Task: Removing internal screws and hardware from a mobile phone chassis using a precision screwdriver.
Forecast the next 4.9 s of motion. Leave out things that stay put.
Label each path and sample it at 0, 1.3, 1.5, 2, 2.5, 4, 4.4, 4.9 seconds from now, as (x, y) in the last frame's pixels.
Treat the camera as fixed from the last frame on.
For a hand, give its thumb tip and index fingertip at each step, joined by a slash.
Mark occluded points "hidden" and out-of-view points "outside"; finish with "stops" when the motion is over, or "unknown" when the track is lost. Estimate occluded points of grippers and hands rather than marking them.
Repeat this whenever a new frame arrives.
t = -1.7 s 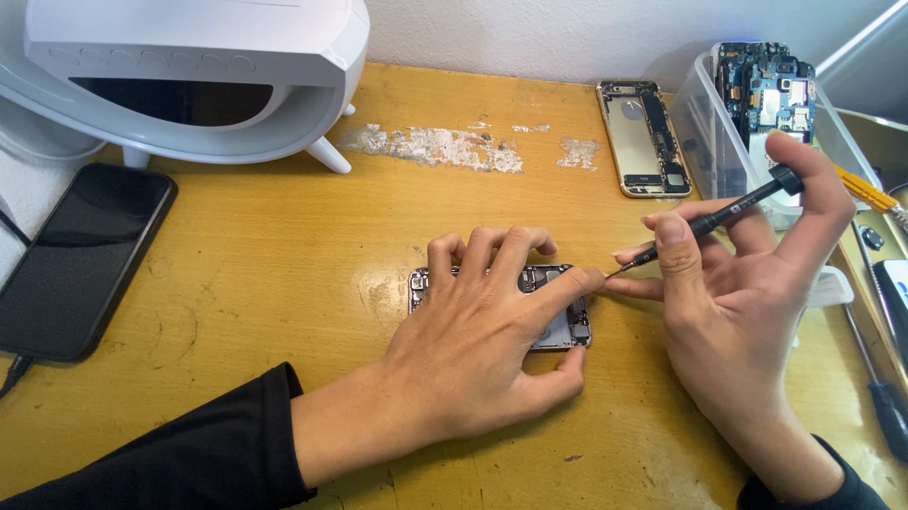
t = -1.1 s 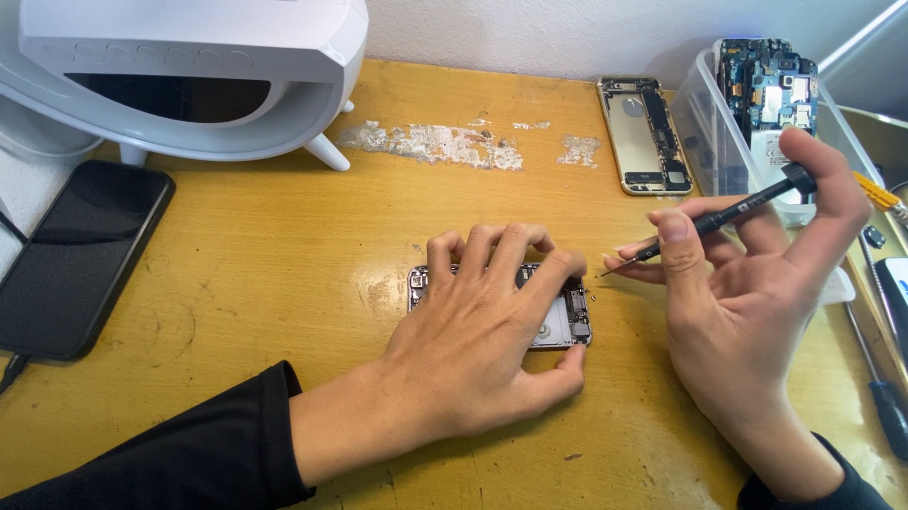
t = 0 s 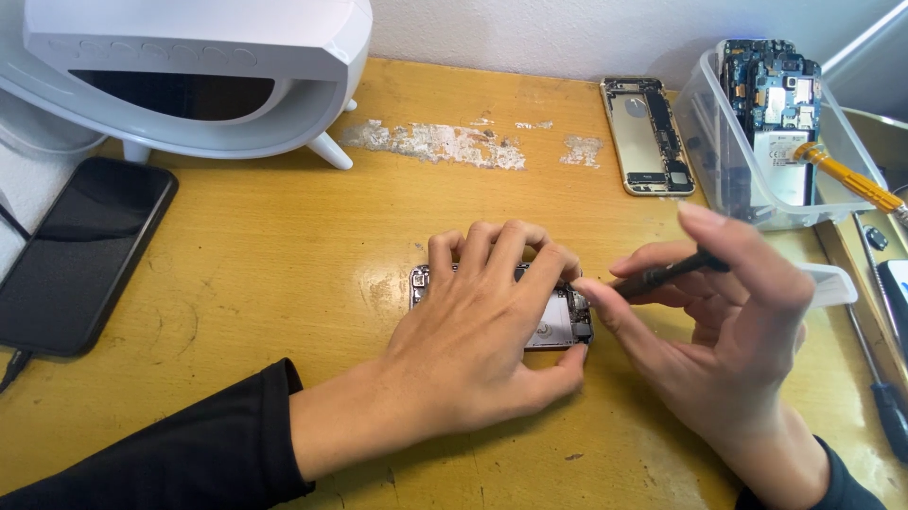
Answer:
left hand: (581, 354)/(564, 280) (578, 353)/(572, 308) (576, 352)/(572, 309) (579, 353)/(567, 296) (577, 352)/(570, 300) (576, 352)/(569, 312) stops
right hand: (588, 296)/(699, 220) (617, 290)/(681, 231) (605, 289)/(680, 237) (620, 275)/(706, 218) (618, 273)/(706, 215) (601, 293)/(677, 226) (604, 299)/(676, 227) (610, 294)/(679, 222)

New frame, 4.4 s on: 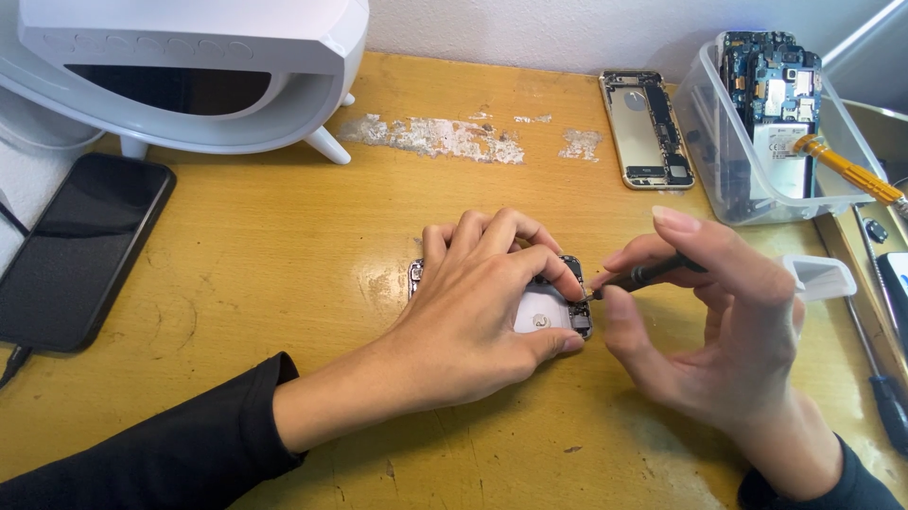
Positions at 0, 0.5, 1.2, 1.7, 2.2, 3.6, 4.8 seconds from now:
black precision screwdriver: (645, 275) (649, 271) (650, 270) (645, 277) (652, 273) (706, 220) (664, 263)
left hand: (579, 346)/(572, 304) (577, 347)/(572, 305) (578, 348)/(574, 303) (578, 346)/(571, 305) (579, 347)/(576, 302) (574, 345)/(598, 277) (575, 347)/(568, 275)
right hand: (605, 293)/(677, 220) (610, 288)/(680, 215) (603, 284)/(688, 212) (592, 295)/(677, 222) (603, 285)/(689, 221) (660, 210)/(768, 146) (609, 270)/(705, 192)

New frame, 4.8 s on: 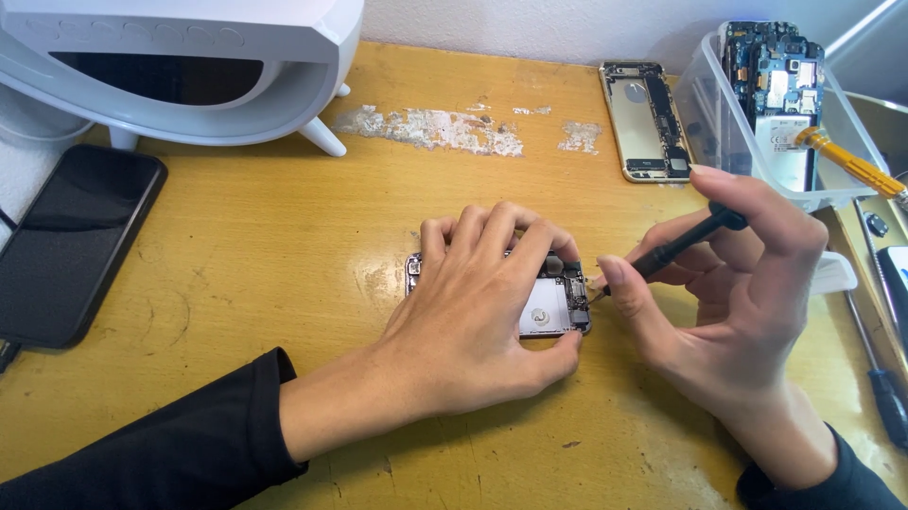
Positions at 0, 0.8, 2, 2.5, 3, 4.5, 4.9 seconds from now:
black precision screwdriver: (664, 255) (751, 207) (728, 247) (722, 252) (730, 255) stops
opened phone chassis with silver plate: (498, 295) (513, 285) (557, 276) stops
left hand: (573, 340)/(567, 268) (584, 337)/(580, 267) (634, 329)/(623, 267) (633, 328)/(619, 266) (632, 328)/(625, 258) (636, 330)/(631, 239) (633, 331)/(631, 246)
right hand: (608, 262)/(707, 182) (699, 185)/(844, 120) (675, 238)/(788, 174) (658, 250)/(775, 181) (660, 249)/(793, 186) (694, 273)/(778, 204) (682, 252)/(803, 186)

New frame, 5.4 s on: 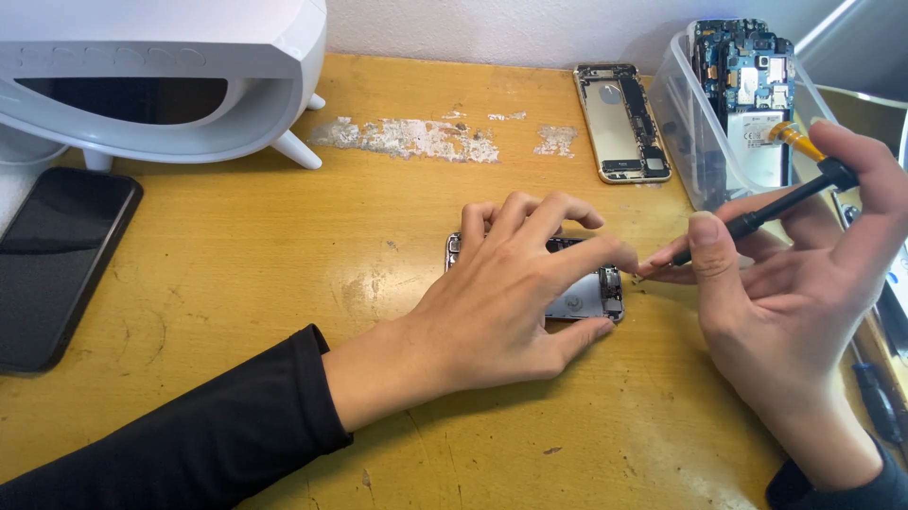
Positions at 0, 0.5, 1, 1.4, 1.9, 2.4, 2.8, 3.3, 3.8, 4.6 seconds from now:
black precision screwdriver: (745, 224) (754, 223) (753, 224) (755, 223) (748, 225) (737, 219) (734, 212) (740, 209) (749, 229) (695, 264)
left hand: (606, 332)/(629, 272) (604, 328)/(640, 287) (605, 328)/(638, 297) (605, 325)/(635, 294) (604, 328)/(617, 278) (603, 328)/(617, 278) (603, 326)/(616, 277) (607, 330)/(618, 271) (614, 328)/(609, 261) (607, 327)/(603, 263)
right hand: (692, 213)/(808, 137) (700, 210)/(812, 136) (702, 212)/(810, 133) (706, 206)/(814, 136) (700, 213)/(804, 140) (691, 209)/(784, 141) (693, 201)/(779, 132) (697, 200)/(789, 130) (696, 217)/(829, 146) (617, 274)/(746, 203)

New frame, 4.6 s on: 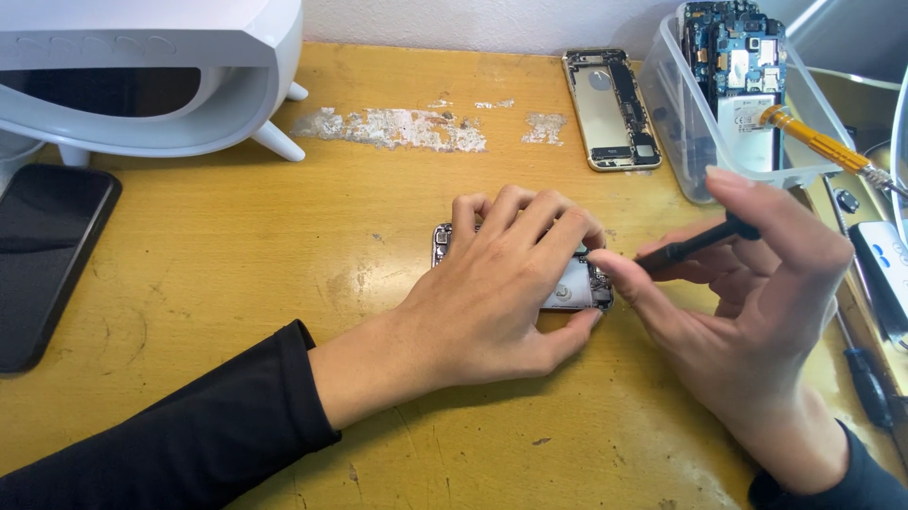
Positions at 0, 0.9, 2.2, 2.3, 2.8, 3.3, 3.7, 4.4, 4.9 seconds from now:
black precision screwdriver: (678, 252) (653, 260) (723, 206) (722, 206) (726, 205) (730, 205) (696, 243) (660, 280) (660, 272)
left hand: (591, 317)/(587, 252) (592, 318)/(577, 266) (591, 317)/(610, 278) (590, 319)/(612, 279) (590, 314)/(617, 294) (589, 314)/(614, 284) (572, 322)/(579, 266) stops
right hand: (601, 264)/(728, 188) (607, 267)/(685, 202) (665, 201)/(786, 118) (667, 204)/(784, 117) (670, 201)/(780, 120) (677, 195)/(780, 119) (628, 248)/(750, 171) (594, 279)/(690, 219) (592, 281)/(691, 209)

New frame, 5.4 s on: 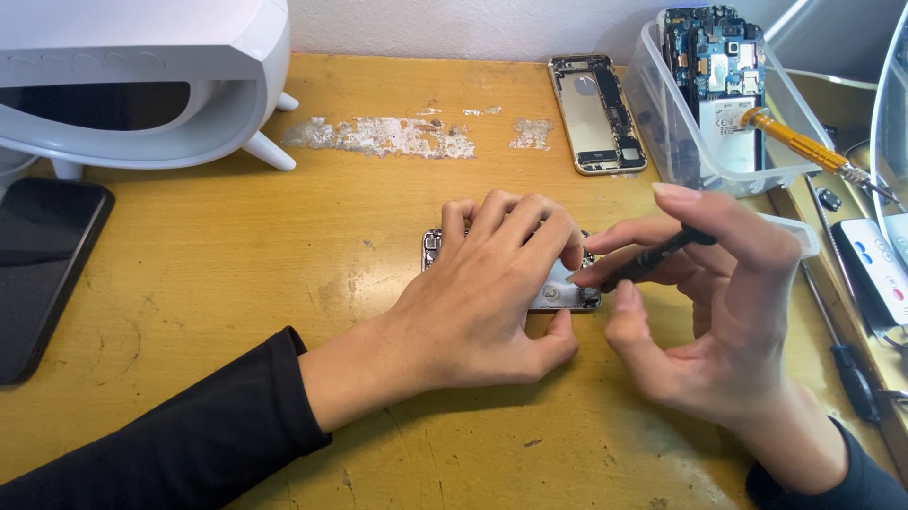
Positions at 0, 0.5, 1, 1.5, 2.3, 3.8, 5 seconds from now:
black precision screwdriver: (648, 261) (649, 255) (709, 216) (714, 207) (708, 211) (728, 205) (743, 200)
left hand: (561, 323)/(565, 269) (561, 323)/(567, 267) (561, 328)/(574, 271) (579, 337)/(620, 282) (589, 346)/(613, 297) (590, 342)/(576, 333) (623, 409)/(628, 301)
right hand: (614, 289)/(673, 206) (593, 277)/(679, 189) (643, 219)/(768, 125) (649, 209)/(759, 126) (642, 211)/(744, 129) (665, 199)/(775, 122) (678, 188)/(792, 115)

